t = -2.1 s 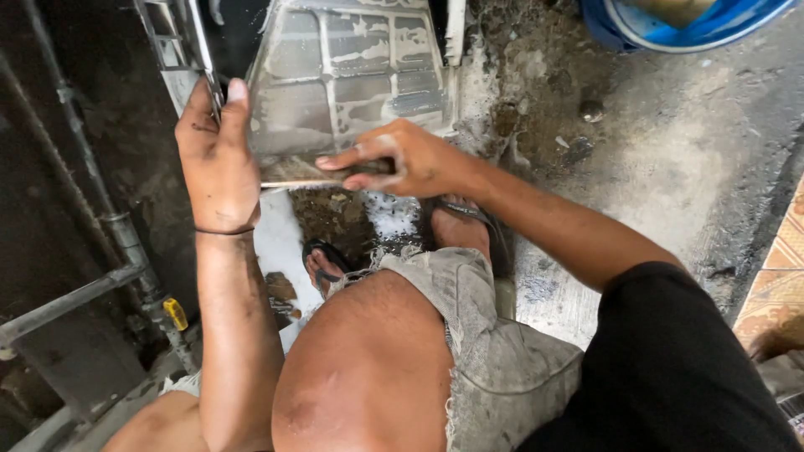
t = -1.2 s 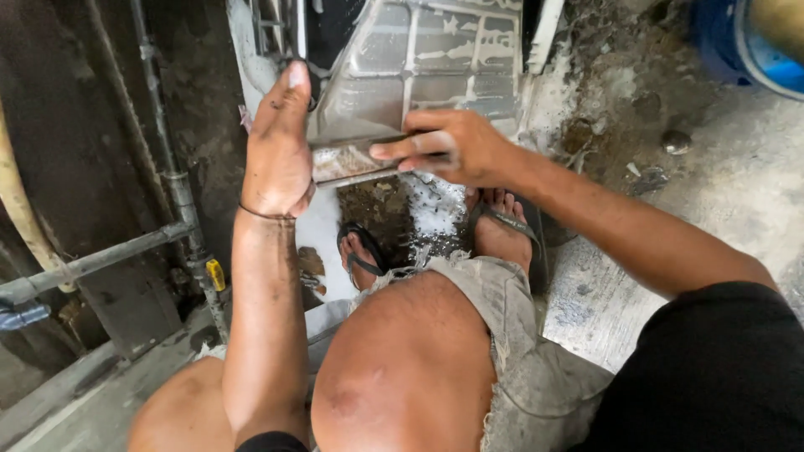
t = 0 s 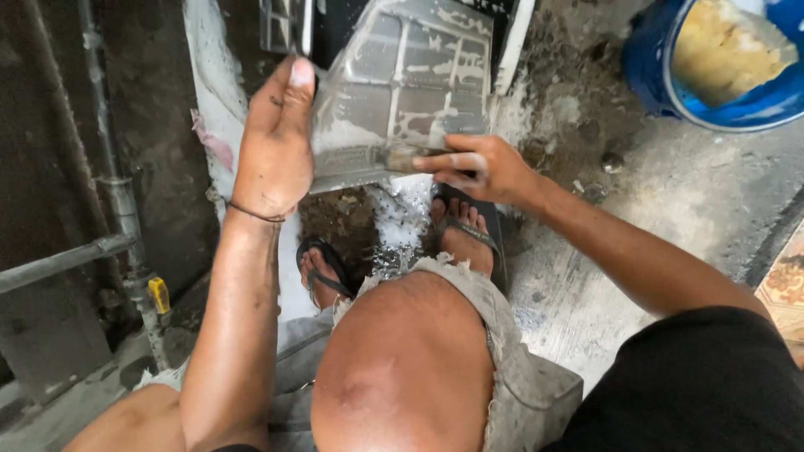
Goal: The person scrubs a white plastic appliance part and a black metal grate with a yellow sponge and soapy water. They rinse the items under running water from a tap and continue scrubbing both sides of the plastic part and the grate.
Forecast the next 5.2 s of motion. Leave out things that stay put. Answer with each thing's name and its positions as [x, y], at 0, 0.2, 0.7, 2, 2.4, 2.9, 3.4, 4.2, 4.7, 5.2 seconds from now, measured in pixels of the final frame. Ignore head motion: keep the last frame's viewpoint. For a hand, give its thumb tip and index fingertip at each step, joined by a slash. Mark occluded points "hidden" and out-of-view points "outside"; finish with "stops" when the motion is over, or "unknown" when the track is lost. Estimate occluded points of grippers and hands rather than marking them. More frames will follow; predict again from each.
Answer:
black fan grate with attached white plastic tank: [383, 69] [382, 68] [384, 71] [419, 43] [431, 42] [438, 45] [418, 60] [419, 64] [406, 69] [410, 56]
wooden-handled scrub brush: [433, 161] [416, 161] [372, 173] [432, 55] [379, 153] [437, 96] [466, 117] [494, 165] [513, 149] [620, 199]
left hand: [299, 69]/[302, 48] [304, 68]/[335, 58] [305, 83]/[322, 71] [307, 88]/[325, 84] [313, 90]/[320, 82] [310, 92]/[319, 88] [330, 93]/[341, 88] [345, 110]/[338, 88] [327, 113]/[327, 99] [315, 118]/[314, 99]
right hand: [433, 176]/[417, 160] [415, 175]/[400, 164] [379, 182]/[365, 172] [383, 165]/[371, 146] [386, 166]/[376, 155] [425, 122]/[418, 113] [448, 133]/[440, 129] [484, 168]/[479, 152] [503, 153]/[499, 139] [589, 204]/[598, 173]

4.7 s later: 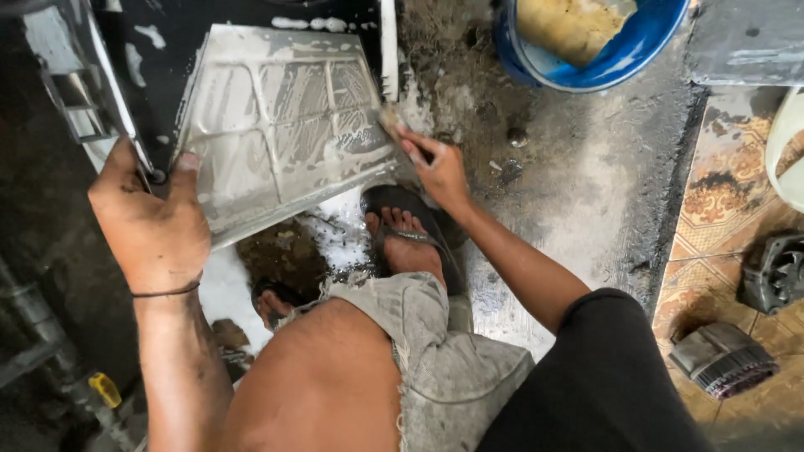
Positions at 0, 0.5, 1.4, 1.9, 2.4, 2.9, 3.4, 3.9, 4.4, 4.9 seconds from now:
black fan grate with attached white plastic tank: [258, 88] [251, 75] [230, 68] [222, 69] outside outside [278, 73] [257, 47] [306, 90] [317, 66]
wooden-handled scrub brush: [408, 138] [508, 153] [535, 152] stops
yellow sponge: [568, 25] [568, 25] [517, 51] outside [234, 98] [223, 92] [227, 8] [298, 114] [412, 88] [317, 111]
left hand: [185, 152]/[179, 138] [170, 161]/[161, 142] [187, 140]/[170, 114] [211, 156]/[157, 102] [220, 164]/[177, 113] [231, 159]/[188, 107] [230, 169]/[182, 121] [210, 182]/[171, 137] [232, 175]/[193, 130] [242, 165]/[204, 125]
right hand: [407, 144]/[402, 131] [494, 173]/[497, 142] [471, 110]/outside outside [247, 144]/[205, 90] [234, 127]/[189, 87] [259, 18]/outside [300, 124]/[302, 86] [418, 93]/[425, 68] [329, 127]/[323, 95]

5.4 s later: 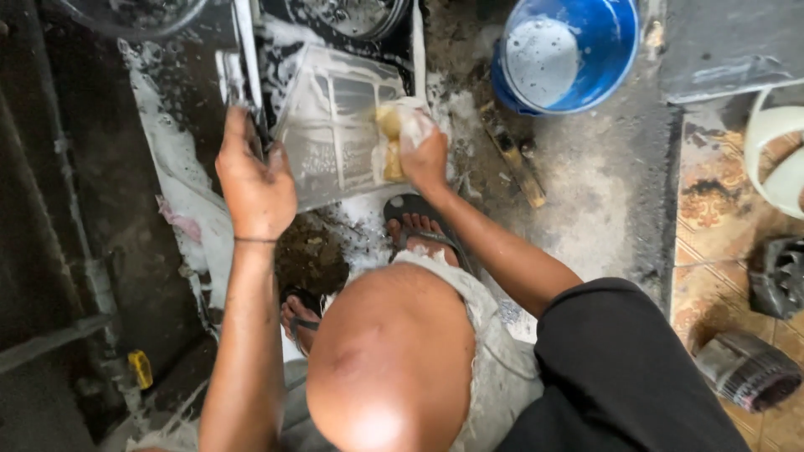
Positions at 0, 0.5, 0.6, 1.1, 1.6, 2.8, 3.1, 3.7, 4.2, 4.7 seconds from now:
black fan grate with attached white plastic tank: [333, 82] outside outside [464, 50] [538, 214] [218, 193] [232, 156] [284, 143] [270, 112] [255, 125]
yellow sponge: [397, 136] [472, 87] [493, 123] [591, 140] [762, 308] outside [560, 55] [534, 104] [316, 11] [233, 14]
left hand: [272, 146]/[242, 98] [446, 147]/[400, 70] [466, 162]/[420, 86] [505, 194]/[518, 170] [504, 218]/[559, 105] [184, 287]/[81, 253] [173, 262]/[118, 249] [244, 229]/[155, 156] [234, 155]/[131, 76] [226, 154]/[128, 81]
right hand: [403, 134]/[407, 113] [439, 26]/outside [436, 47]/[469, 7] [520, 145]/[549, 93] [692, 354]/[701, 287] outside [547, 44]/outside [532, 123]/[540, 89] [328, 39]/outside [288, 34]/outside

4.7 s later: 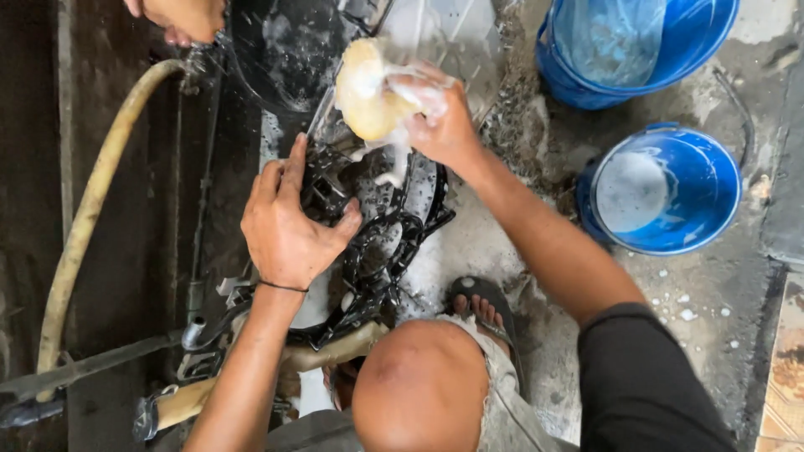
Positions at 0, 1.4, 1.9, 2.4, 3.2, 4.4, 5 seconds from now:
black fan grate with attached white plastic tank: [377, 182] [395, 155] [392, 153] [396, 162] [387, 155] [380, 153] [396, 161]
yellow sponge: [374, 90] [469, 39] hidden hidden [464, 96] [457, 114] [476, 101]
right hand: [411, 109]/[390, 83] [478, 45]/[480, 16] unknown

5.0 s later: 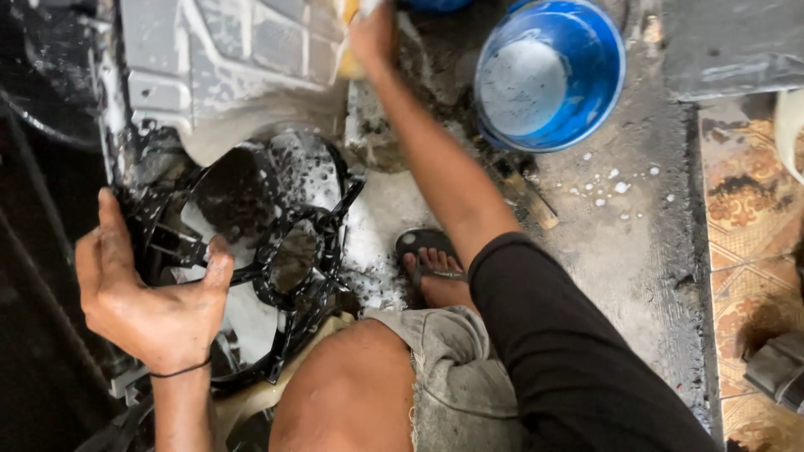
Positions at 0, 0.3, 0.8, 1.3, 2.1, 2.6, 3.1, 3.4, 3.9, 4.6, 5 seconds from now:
black fan grate with attached white plastic tank: [239, 157] [227, 162] [201, 187] [165, 217] [168, 223] [186, 212] [192, 222] [190, 227] [188, 229] [187, 230] [202, 219]
wooden-handled scrub brush: [528, 192] [528, 192] [528, 192] [528, 192] [348, 126] [330, 186] [341, 208] [343, 219] [340, 149] [349, 147] [352, 90]
yellow sponge: [356, 35] [358, 114] [565, 68] [547, 96] stops
left hand: [219, 235]/[97, 196] [195, 240]/[82, 196] [135, 283]/[127, 326] [119, 290]/outside [98, 287]/[1, 247] [101, 264]/[97, 256] [103, 249]/[99, 230] [93, 258]/[35, 229] [90, 267]/[95, 252] [122, 286]/[23, 243] [132, 286]/[36, 241]
right hand: [359, 20]/[362, 14] [361, 105]/[359, 101] [560, 141]/[633, 67] [525, 230]/[541, 216] [348, 172]/[352, 164] [335, 219]/[342, 187] [344, 239]/[349, 214] [346, 236]/[348, 216] [339, 187]/[349, 160] [351, 177]/[358, 149] [352, 133]/[359, 102]

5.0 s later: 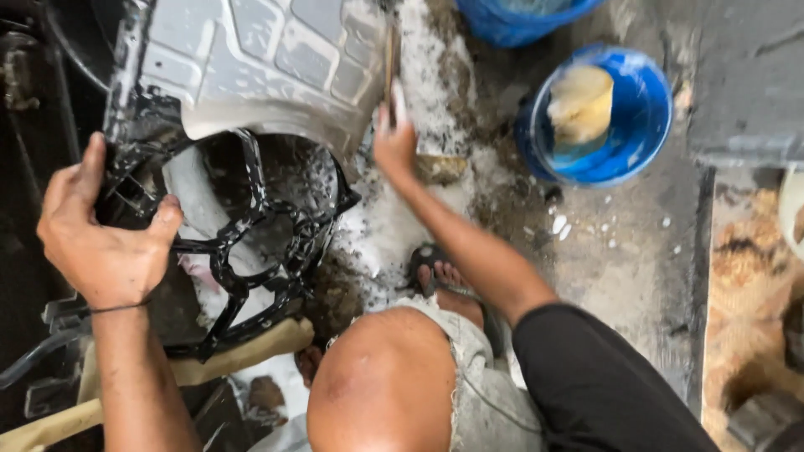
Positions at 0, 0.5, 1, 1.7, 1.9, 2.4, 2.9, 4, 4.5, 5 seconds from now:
black fan grate with attached white plastic tank: [245, 151] [238, 146] [245, 145] [232, 141] [227, 135] [220, 131] [212, 142] [227, 152] [245, 129] [251, 124]
wooden-handled scrub brush: [389, 69] [362, 65] [328, 63] [276, 23] [253, 13] outside [207, 62] [252, 141] [358, 154] [372, 160]
left hand: [168, 200]/[92, 134] [171, 202]/[95, 141] [179, 203]/[101, 142] [176, 204]/[89, 136] [183, 204]/[93, 137] [188, 204]/[94, 142] [189, 203]/[91, 141] [187, 209]/[93, 147] [184, 197]/[97, 131] [195, 193]/[109, 128]
right hand: [382, 110]/[393, 82] [353, 114]/[367, 83] [339, 110]/[346, 69] [290, 72]/[292, 21] [270, 75]/[269, 25] [221, 37]/outside [243, 146]/[241, 123] [299, 180]/[266, 145] [363, 182]/[357, 156] [372, 186]/[373, 160]

